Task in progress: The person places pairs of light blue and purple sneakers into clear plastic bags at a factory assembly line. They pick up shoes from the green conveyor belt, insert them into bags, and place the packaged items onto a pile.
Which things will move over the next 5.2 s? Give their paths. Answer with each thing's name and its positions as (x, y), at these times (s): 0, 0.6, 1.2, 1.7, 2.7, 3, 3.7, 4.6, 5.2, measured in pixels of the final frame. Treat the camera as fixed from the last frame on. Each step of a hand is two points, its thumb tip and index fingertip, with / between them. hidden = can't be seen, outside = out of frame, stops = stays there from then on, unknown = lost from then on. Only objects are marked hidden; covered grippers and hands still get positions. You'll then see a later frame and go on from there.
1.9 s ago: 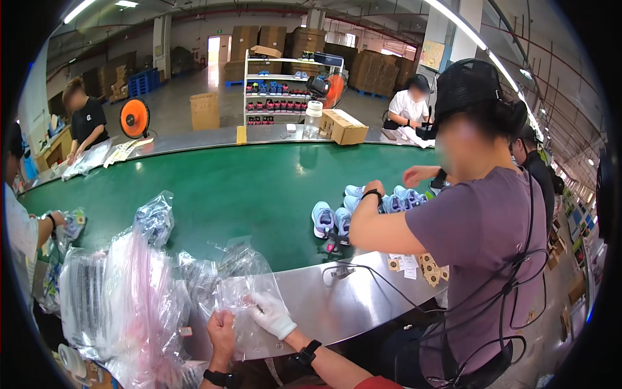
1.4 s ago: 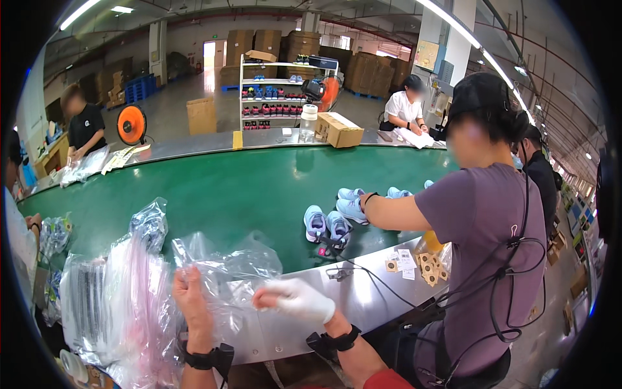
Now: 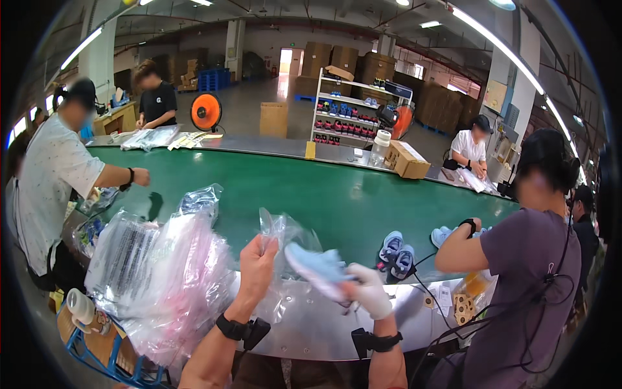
pair of light blue and purple sneakers: (319, 271) (292, 268) (269, 207) (268, 215) (268, 215) (268, 215) (268, 215) hidden hidden
pair of light blue and purple sneakers: (397, 256) (397, 256) (397, 256) (397, 256) (397, 256) (379, 245) (343, 278) (307, 249) (291, 222)
clear plastic bag: (290, 255) (291, 267) (277, 212) (271, 214) (271, 214) (271, 214) (271, 214) hidden hidden
clear plastic bag: hidden hidden hidden (298, 269) (328, 256) (338, 243) (312, 253) (320, 253) (291, 224)
clear plastic bag: (275, 263) (285, 273) (279, 231) (274, 282) (287, 278) (301, 264) (280, 272) (306, 279) (275, 285)
left hand: (281, 244)/(279, 253) (321, 283)/(320, 280) (293, 251)/(287, 252) (252, 243)/(255, 247) (286, 243)/(280, 253) (301, 250)/(296, 259) (288, 240)/(287, 245) (332, 307)/(330, 304) (281, 259)/(284, 263)
right hand: (341, 285)/(339, 275) (297, 282)/(300, 274) (252, 251)/(261, 247) (309, 268)/(308, 274) (303, 282)/(299, 275) (361, 257)/(374, 253) (369, 280)/(349, 276) (289, 266)/(294, 255) (290, 277)/(284, 281)

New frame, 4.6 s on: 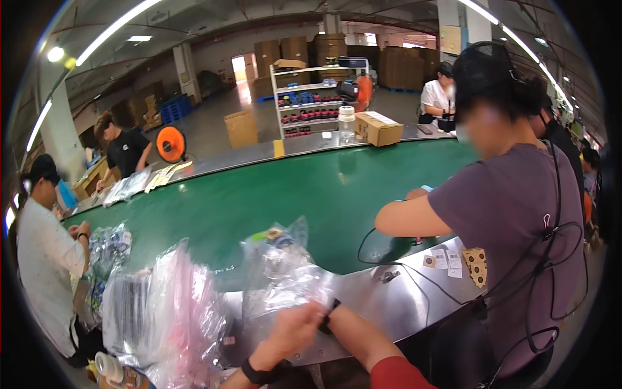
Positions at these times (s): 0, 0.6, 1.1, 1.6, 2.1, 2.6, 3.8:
pair of light blue and purple sneakers: (278, 259) (239, 243) stops
clear plastic bag: (280, 265) (240, 245) stops
clear plastic bag: hidden (271, 302) (273, 282) (296, 283) (290, 281) (288, 280) (282, 281)
clear plastic bag: (284, 290) (259, 301) (265, 309) (293, 306) (283, 301) (279, 300) (279, 293)
left hand: (318, 311)/(316, 308) (258, 275)/(262, 278) (251, 279)/(255, 287) (310, 329)/(305, 328) (281, 311)/(279, 317) (262, 311)/(264, 315) (251, 289)/(254, 298)
right hand: (274, 276)/(276, 264) (272, 290)/(270, 295) (297, 294)/(295, 279) (286, 293)/(286, 287) (296, 315)/(298, 302) (295, 314)/(290, 304) (368, 243)/(377, 230)

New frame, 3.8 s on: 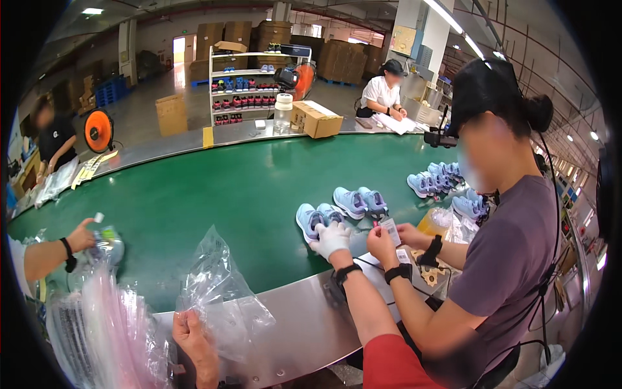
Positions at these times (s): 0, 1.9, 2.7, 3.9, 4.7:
pair of light blue and purple sneakers: (320, 222) (170, 235) stops
clear plastic bag: (220, 287) (174, 235) stops
clear plastic bag: (222, 313) (200, 305) (254, 311) (232, 308) (230, 308)
left hand: (189, 312)/(195, 321) (195, 299)/(196, 302) (241, 320)/(247, 314) (235, 333)/(233, 329) (240, 332)/(239, 328)
right hand: (312, 245)/(320, 230) (197, 279)/(200, 277) (249, 324)/(242, 309) (276, 343)/(270, 341) (293, 318)/(288, 322)

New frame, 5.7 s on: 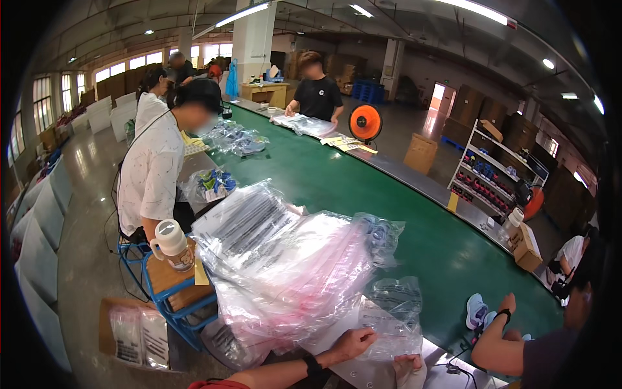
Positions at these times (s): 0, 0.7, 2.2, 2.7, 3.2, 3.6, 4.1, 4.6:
pair of light blue and purple sneakers: (480, 313) (480, 313) (469, 313) (465, 305) (471, 315) (382, 326) (423, 321) (424, 264)
clear plastic bag: (391, 317) (406, 321) (459, 300) (452, 319) (443, 328) (415, 325) (444, 333) (430, 267)
left hand: (376, 337)/(373, 337) (368, 335)/(365, 337) (416, 291)/(413, 295) (410, 300)/(406, 303) (410, 288)/(407, 293) (448, 315)/(443, 313) (416, 370)/(420, 368) (395, 359)/(416, 328)
right hand: (416, 359)/(408, 360) (413, 358)/(403, 357) (462, 318)/(473, 316) (453, 313)/(461, 311) (498, 337)/(485, 319) (377, 344)/(388, 335) (402, 322)/(411, 319) (397, 274)/(399, 276)

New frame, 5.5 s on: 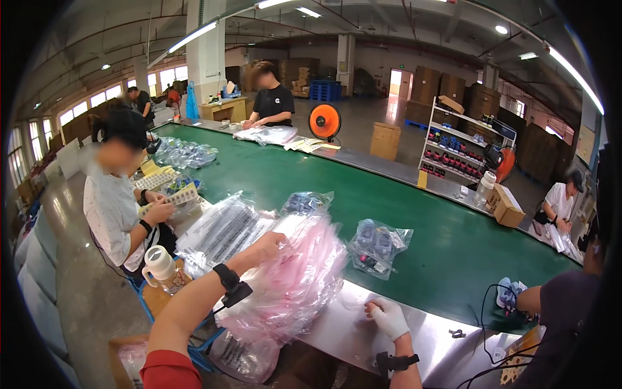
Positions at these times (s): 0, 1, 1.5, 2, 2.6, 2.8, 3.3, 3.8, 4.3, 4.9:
pair of light blue and purple sneakers: (510, 295) (510, 295) (510, 295) (510, 295) (510, 295) (510, 295) (510, 295) (510, 295) (510, 295) (476, 280)
bunch of clear bags with pink strips: (292, 267) (270, 255) (270, 256) (278, 264) (344, 201) (426, 274) (404, 293) (401, 330) (375, 285) (405, 278)
clear plastic bag: hidden hidden hidden hidden hidden hidden hidden hidden (390, 282) (412, 283)
left hand: (292, 253)/(289, 250) (256, 281)/(260, 260) (253, 279)/(252, 268) (242, 245)/(231, 245) (363, 156)/(362, 149) (440, 243)/(439, 243) (401, 259)/(402, 264) (412, 388)/(414, 386) (364, 260)/(358, 268) (395, 264)/(395, 264)
right hand: (372, 306)/(368, 307) (285, 277)/(284, 269) (284, 274)/(282, 257) (339, 278)/(342, 267) (400, 277)/(395, 272) (436, 284)/(426, 275) (442, 302)/(447, 302) (389, 306)/(392, 301) (394, 303)/(389, 296) (458, 290)/(468, 288)

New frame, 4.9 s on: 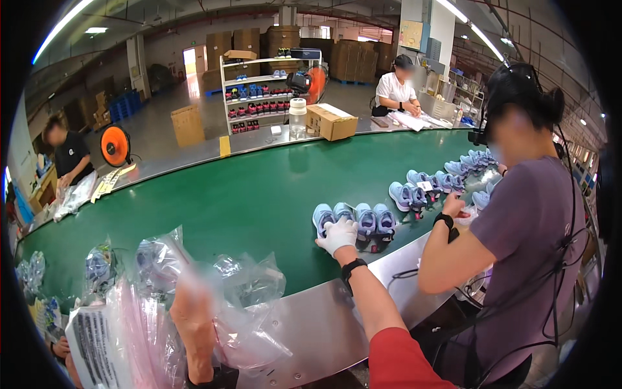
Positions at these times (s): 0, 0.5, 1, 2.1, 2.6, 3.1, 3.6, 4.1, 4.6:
pair of light blue and purple sneakers: (333, 221) (325, 246) (235, 323) (200, 244) stops
pair of light blue and purple sneakers: (374, 221) (374, 221) (374, 221) (374, 221) (374, 221) (374, 221) (352, 228) (338, 224) (293, 294)
bunch of clear bags with pink strips: (224, 306) (215, 316) (227, 281) (226, 321) (222, 350) (235, 339) (238, 298) (234, 295) (242, 297)
clear plastic bag: (251, 287) (251, 297) (228, 316) (201, 244) stops
left hand: (205, 293)/(203, 295) (206, 292)/(207, 298) (254, 284)/(252, 280) (204, 303)/(206, 293) (188, 320)/(188, 315) (229, 330)/(222, 344) (228, 268)/(220, 280) (230, 262)/(221, 266) (269, 317)/(258, 320)
right hand: (321, 240)/(332, 230) (360, 254)/(344, 239) (250, 330)/(240, 315) (233, 314)/(235, 318) (299, 301)/(307, 287) (243, 294)/(243, 282) (335, 238)/(346, 229) (363, 226)/(347, 226) (304, 310)/(310, 298)

